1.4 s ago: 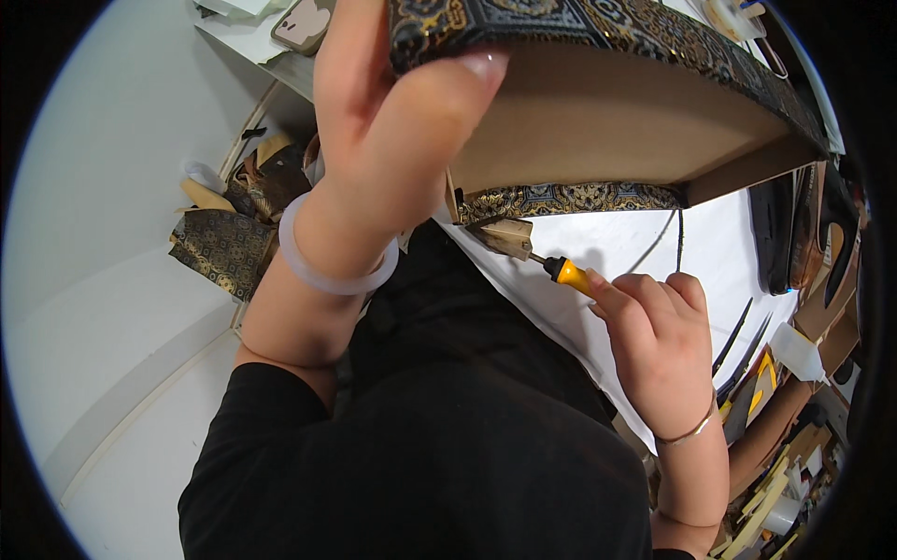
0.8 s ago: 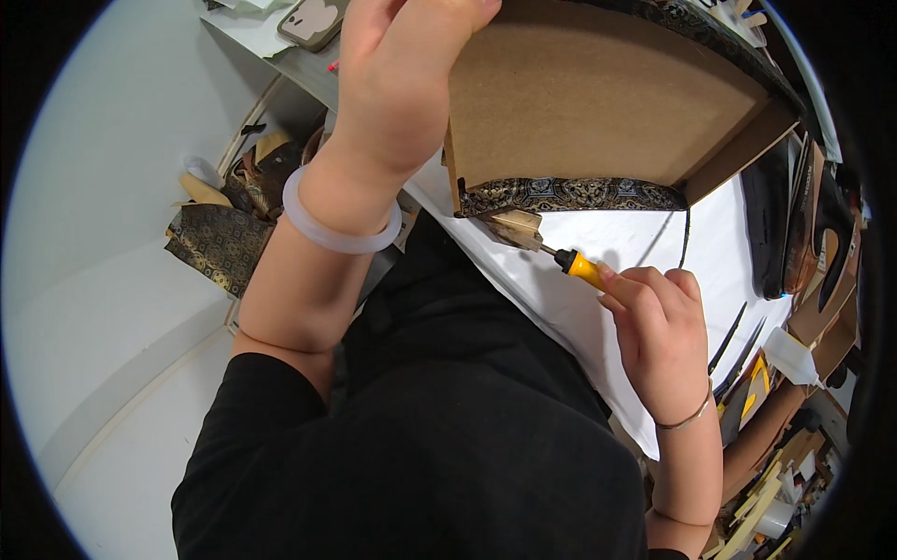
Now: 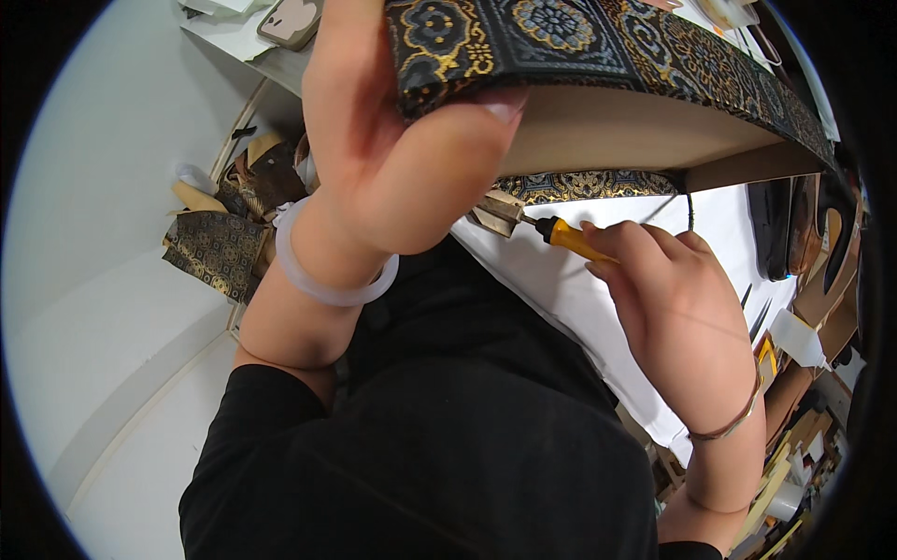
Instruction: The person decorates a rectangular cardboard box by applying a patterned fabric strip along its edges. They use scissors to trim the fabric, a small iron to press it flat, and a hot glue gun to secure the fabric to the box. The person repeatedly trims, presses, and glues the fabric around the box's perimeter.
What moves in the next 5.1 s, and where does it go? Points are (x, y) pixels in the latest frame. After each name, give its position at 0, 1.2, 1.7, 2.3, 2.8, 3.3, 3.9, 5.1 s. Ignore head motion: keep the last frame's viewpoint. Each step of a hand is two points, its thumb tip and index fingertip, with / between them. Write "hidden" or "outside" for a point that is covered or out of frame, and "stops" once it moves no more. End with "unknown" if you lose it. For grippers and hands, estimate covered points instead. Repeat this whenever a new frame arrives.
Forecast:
cardboard box with patterned fabric trim: (603, 112) (565, 121) (560, 132) (528, 142) (540, 147) (621, 156) (682, 151) (562, 146)
mini iron with yellow handle: (549, 230) (548, 269) (533, 259) (538, 274) (593, 227) (690, 199) (655, 207) hidden
left hand: (576, 79)/outside (405, 139)/outside (376, 271)/outside (319, 132)/outside (321, 159)/outside (389, 208)/(470, 14) (423, 213)/(407, 91) (348, 152)/(377, 102)
right hand: (613, 270)/(606, 247) (597, 322)/(591, 283) (577, 322)/(573, 287) (580, 337)/(580, 311) (655, 258)/(650, 241) (727, 225)/(726, 209) (697, 235)/(692, 227) unknown

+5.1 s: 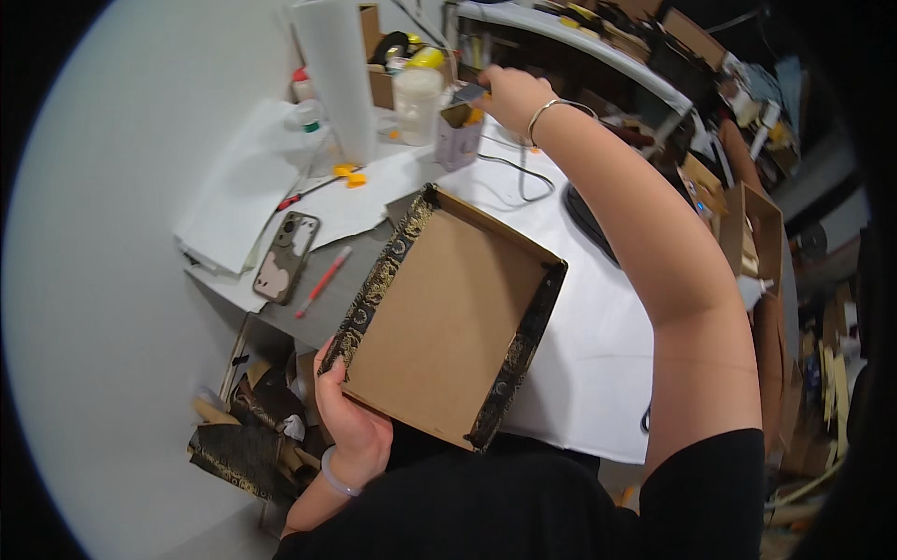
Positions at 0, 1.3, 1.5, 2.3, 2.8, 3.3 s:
cardboard box with patterned fabric trim: (442, 319) (535, 372) (535, 371) (529, 361) stops
large black-handled scissors: hidden (692, 356) (684, 386) (598, 406) (594, 411) (595, 403)
left hand: (332, 363)/(339, 331) (521, 440)/(529, 444) (542, 463)/(549, 465) (522, 430)/(529, 388) unknown
right hand: (474, 107)/(485, 90) (698, 375)/(684, 377) (687, 421)/(671, 426) (597, 432)/(588, 447) (590, 434)/(580, 449) (593, 422)/(579, 441)

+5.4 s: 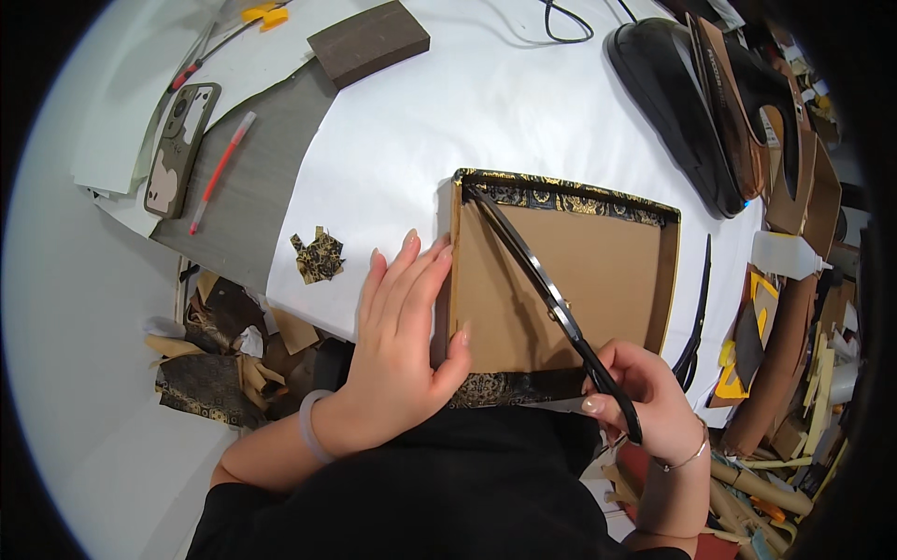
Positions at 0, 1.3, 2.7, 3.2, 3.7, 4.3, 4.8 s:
large black-handled scissors: (561, 311) (665, 355) (717, 287) (729, 320) stops
left hand: (452, 331)/(446, 249) (445, 335)/(428, 256) (451, 354)/(464, 338) (456, 345)/(480, 345) (469, 337)/(474, 339) (458, 344)/(471, 345) (437, 349)/(476, 348)
right hand: (580, 406)/(593, 386) (654, 458)/(661, 412) (703, 337)/(720, 328) (564, 361)/(571, 355) (494, 368)/(504, 358) (485, 368)/(488, 362) (483, 362)/(484, 359)

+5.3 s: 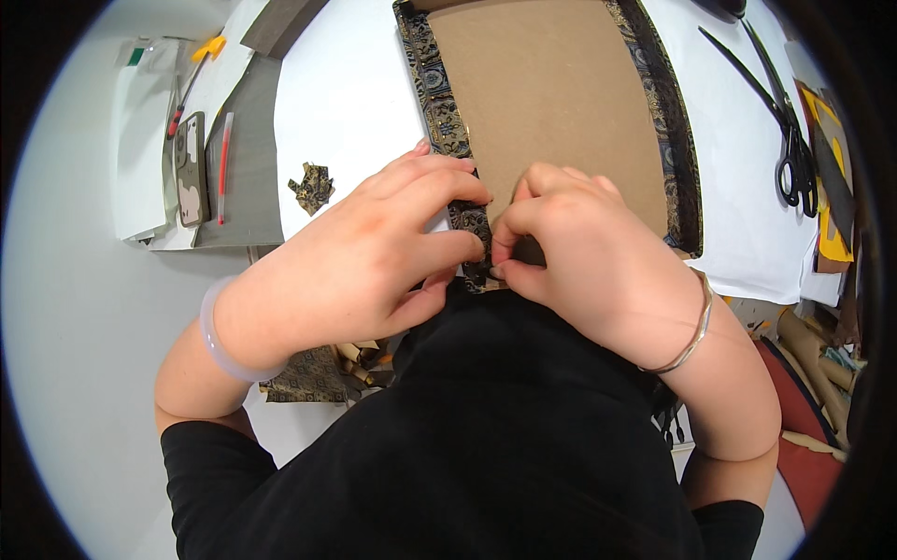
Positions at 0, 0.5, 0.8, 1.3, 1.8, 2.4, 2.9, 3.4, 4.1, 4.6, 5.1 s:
cardboard box with patterned fabric trim: (554, 129) (552, 131) (556, 128) (551, 128) (547, 127) (543, 133) (535, 133) (535, 136) (555, 129) (534, 114) (531, 110)
left hand: (431, 273)/(461, 253) (437, 288)/(462, 264) (450, 291)/(461, 273) (453, 293)/(467, 271) (437, 307)/(474, 284) (457, 297)/(461, 284) (449, 302)/(445, 274) (458, 300)/(458, 280) (462, 301)/(450, 242) (474, 287)/(452, 229) (435, 274)/(442, 259)
right hand: (513, 260)/(518, 259) (521, 257)/(524, 251) (513, 255)/(517, 250) (510, 225)/(515, 204) (521, 206)/(530, 194) (529, 214)/(524, 190) (538, 216)/(537, 199) (547, 221)/(547, 205) (534, 274)/(503, 274) (540, 251)/(484, 256) (529, 164)/(480, 163)

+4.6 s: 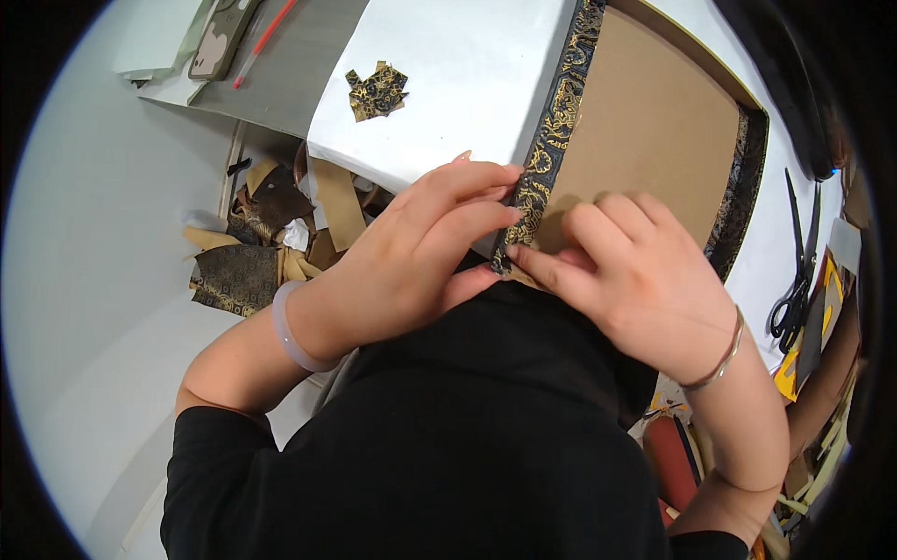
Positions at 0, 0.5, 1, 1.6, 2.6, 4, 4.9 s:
cardboard box with patterned fabric trim: (645, 154) (648, 150) (654, 155) (646, 162) (665, 174) stops
left hand: (494, 274)/(518, 211) (470, 246)/(490, 235) (458, 216)/(499, 207) (539, 220)/(554, 197) (489, 75)/(521, 60) (499, 84)/(513, 86) (465, 97)/(496, 89)
right hand: (578, 271)/(526, 250) (612, 191)/(571, 163) (606, 165)/(570, 150) (648, 117)/(618, 108) (534, 137)/(539, 135) (544, 150)/(549, 150) (538, 126)/(544, 126)

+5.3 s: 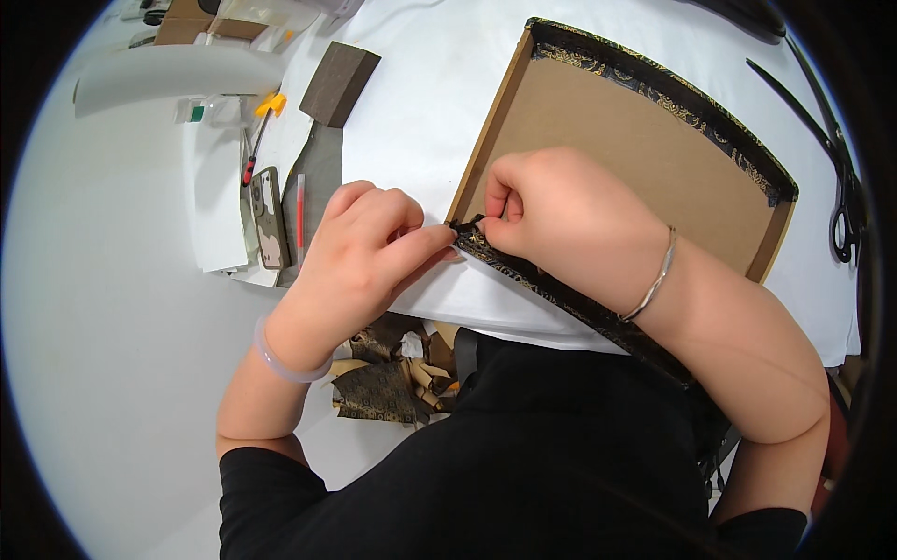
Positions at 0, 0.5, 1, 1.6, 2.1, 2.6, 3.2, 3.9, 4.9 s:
left hand: (434, 256)/(443, 235) (426, 253)/(447, 227) (434, 258)/(451, 234) (431, 263)/(448, 226) (449, 224)/(425, 224) (433, 203)/(421, 198) (443, 209)/(439, 208) (429, 232)/(435, 220) (437, 232)/(441, 221)
right hand: (496, 225)/(505, 215) (500, 186)/(516, 190) (486, 192)/(498, 176) (489, 183)/(496, 185) (495, 179)/(495, 193) (477, 173)/(486, 186) (477, 166)/(492, 197) (486, 223)/(479, 212) (487, 220)/(488, 213)

